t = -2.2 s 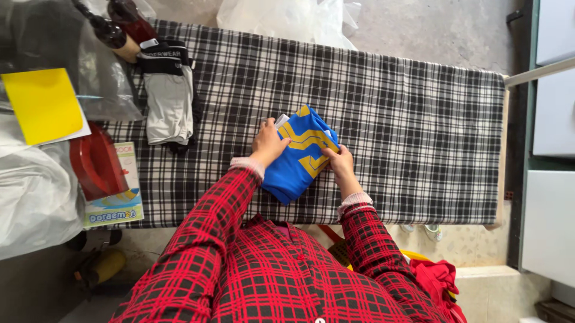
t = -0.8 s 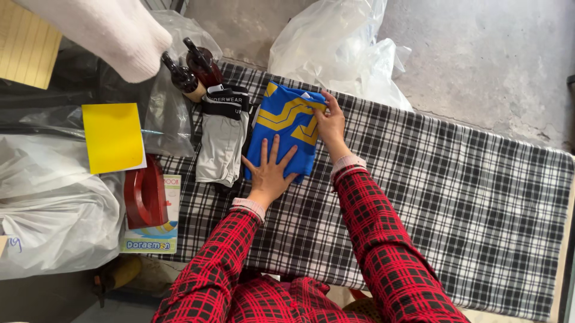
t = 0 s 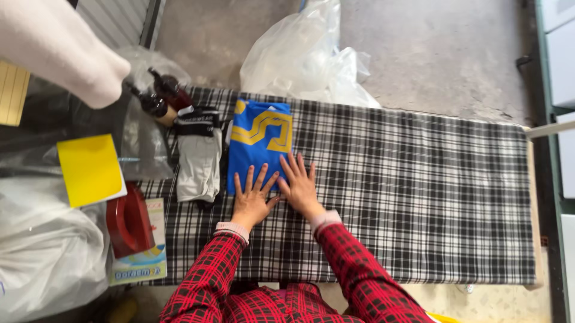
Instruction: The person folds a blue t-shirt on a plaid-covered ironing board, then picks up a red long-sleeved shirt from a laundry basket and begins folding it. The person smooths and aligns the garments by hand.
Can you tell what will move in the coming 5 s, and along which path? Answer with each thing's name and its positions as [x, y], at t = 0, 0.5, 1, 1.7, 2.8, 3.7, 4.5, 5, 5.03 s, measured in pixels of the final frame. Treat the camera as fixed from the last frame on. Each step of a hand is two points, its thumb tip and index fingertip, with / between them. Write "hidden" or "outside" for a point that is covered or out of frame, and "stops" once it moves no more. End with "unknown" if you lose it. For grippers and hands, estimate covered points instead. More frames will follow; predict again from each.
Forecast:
red long-sleeved shirt: outside outside outside outside [427, 292] [464, 227] [375, 208] stops
left hand: [280, 198]/[277, 172] [277, 253]/[286, 233] [280, 275]/[293, 257] [333, 292]/[354, 281] [397, 239]/[404, 235] [424, 178]/[438, 172] [325, 258]/[321, 237] [345, 302]/[344, 293] [346, 300]/[344, 291]
right hand: [278, 181]/[282, 157] [313, 241]/[322, 218] [316, 268]/[325, 245] [376, 317]/[399, 304] outside/[457, 317] outside [395, 301]/[400, 287] [442, 285]/[475, 281] [434, 283]/[469, 278]

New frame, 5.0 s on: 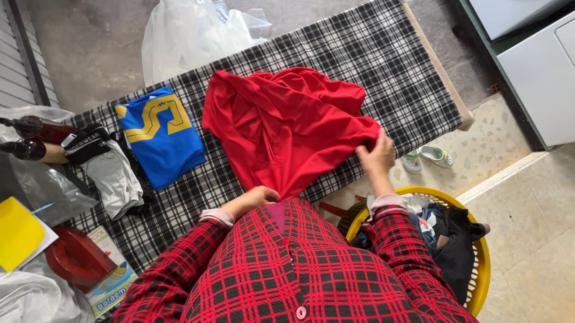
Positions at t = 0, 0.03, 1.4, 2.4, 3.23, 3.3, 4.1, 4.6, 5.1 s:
red long-sleeved shirt: [286, 126] [285, 125] [293, 123] [296, 125] [299, 131] [300, 132] [290, 139] [283, 142] [293, 138]
left hand: [277, 204]/[278, 200] [277, 202]/[278, 198] [275, 206]/[275, 203] [244, 150]/[228, 118] [236, 124]/[225, 110] [248, 130]/[236, 113] [211, 130]/[208, 126] [253, 156]/[241, 131] [235, 108]/[237, 106]
right hand: [359, 149]/[382, 130] [352, 151]/[376, 130] [295, 163]/[318, 139] [300, 159]/[310, 132] [341, 124]/[351, 110] [332, 129]/[344, 110] [372, 135]/[378, 126] [308, 165]/[321, 128] [343, 143]/[337, 138]

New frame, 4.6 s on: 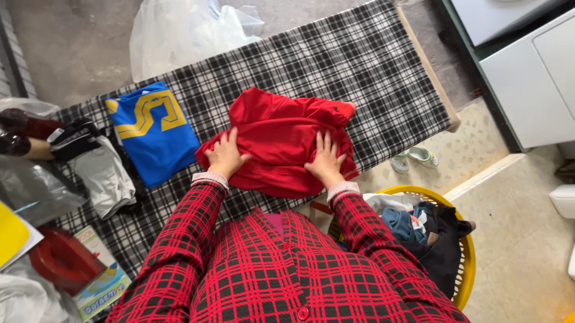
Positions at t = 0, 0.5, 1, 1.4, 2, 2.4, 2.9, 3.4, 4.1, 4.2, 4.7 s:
red long-sleeved shirt: [280, 142] [291, 138] [276, 148] [273, 152] [265, 127] [281, 142] [279, 150] [283, 134] [274, 144] [271, 145] [268, 150]
left hand: [249, 156]/[238, 130] [233, 107]/[236, 105] [223, 132]/[206, 116] [235, 176]/[238, 163] [237, 154]/[234, 125] [256, 188]/[256, 182] [248, 154]/[247, 150] [211, 127]/[201, 122] [256, 156]/[253, 128] [263, 153]/[273, 129] [258, 144]/[257, 145]
right hand: [305, 166]/[319, 129] [341, 145]/[336, 139] [330, 135]/[339, 118] [301, 140]/[302, 142] [304, 149]/[322, 124] [327, 160]/[330, 151] [289, 135]/[294, 125] [364, 130]/[365, 129] [293, 153]/[291, 146] [283, 173]/[279, 168] [301, 175]/[318, 159]

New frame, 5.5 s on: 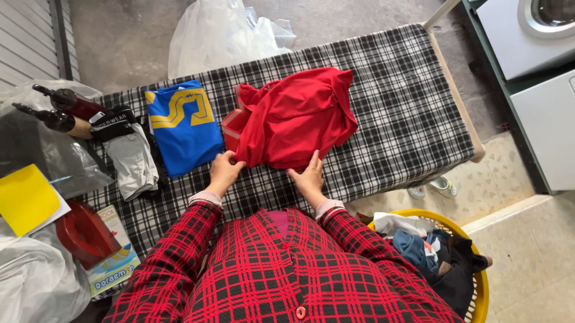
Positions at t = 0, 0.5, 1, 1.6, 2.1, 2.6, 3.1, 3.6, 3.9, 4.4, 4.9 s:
red long-sleeved shirt: [292, 118] [296, 125] [300, 137] [299, 129] [299, 127] [300, 131] [296, 132] [302, 132] [302, 136] [298, 134] [297, 131]
left hand: [242, 164]/[235, 159] [232, 133]/[231, 135] [260, 155]/[253, 145] [277, 164]/[268, 152] [277, 151]/[275, 150] [287, 162]/[283, 162] [295, 150]/[297, 149] [271, 148]/[265, 138] [285, 166]/[274, 157] [272, 130]/[277, 128] [289, 146]/[286, 136]
right hand: [290, 172]/[319, 154] [367, 133]/[363, 134] [311, 157]/[320, 156] [316, 161]/[312, 155] [325, 151]/[321, 147] [335, 149]/[327, 141] [339, 147]/[331, 137] [320, 155]/[327, 143] [304, 150]/[305, 149] [314, 151]/[316, 133] [309, 141]/[312, 145]

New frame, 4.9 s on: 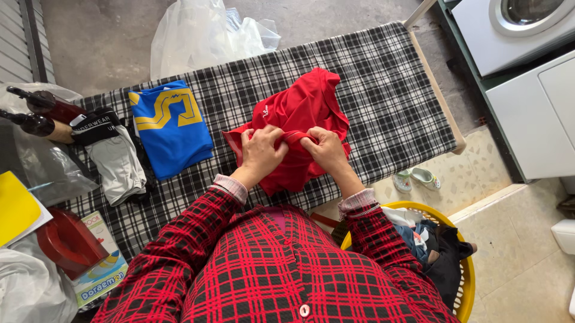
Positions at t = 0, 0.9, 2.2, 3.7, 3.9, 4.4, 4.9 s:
red long-sleeved shirt: [293, 129] [297, 129] [310, 147] [285, 169] [285, 169] [285, 151] [279, 153]
left hand: [285, 144]/[282, 135] [236, 173]/[241, 167] [259, 154]/[258, 133] [270, 177]/[261, 172] [269, 149]/[269, 148] [255, 137]/[254, 131] [264, 165]/[258, 159]
right hand: [305, 139]/[308, 143] [322, 166]/[321, 150] [273, 181]/[263, 183] [292, 170]/[305, 176] [300, 146]/[298, 144] [338, 122]/[337, 121] [303, 155]/[304, 154]

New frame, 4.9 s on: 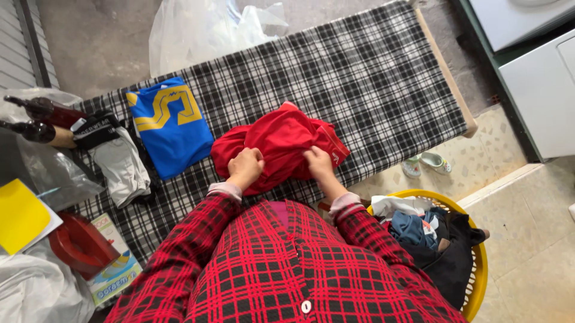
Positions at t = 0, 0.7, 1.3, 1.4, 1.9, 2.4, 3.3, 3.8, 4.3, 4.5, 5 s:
red long-sleeved shirt: [280, 148] [285, 146] [285, 146] [287, 147] [282, 153] [283, 153] [275, 156] [269, 152] [278, 173] [287, 178] [309, 172]
left hand: [266, 161]/[259, 155] [253, 145]/[245, 138] [268, 129]/[273, 126] [262, 124]/[268, 124] [280, 151]/[268, 134] [250, 125]/[256, 122] [234, 134]/[232, 153] [234, 154]/[223, 155] [271, 185]/[266, 139] [269, 192]/[266, 161] [258, 181]/[252, 175]
right hand: [304, 149]/[306, 148] [300, 152]/[306, 135] [323, 113]/[316, 108] [322, 118]/[319, 113] [292, 143]/[297, 134] [322, 124]/[318, 124] [297, 143]/[311, 118] [323, 166]/[338, 142] [343, 202]/[331, 194] [348, 191]/[345, 184] [420, 160]/[420, 157]

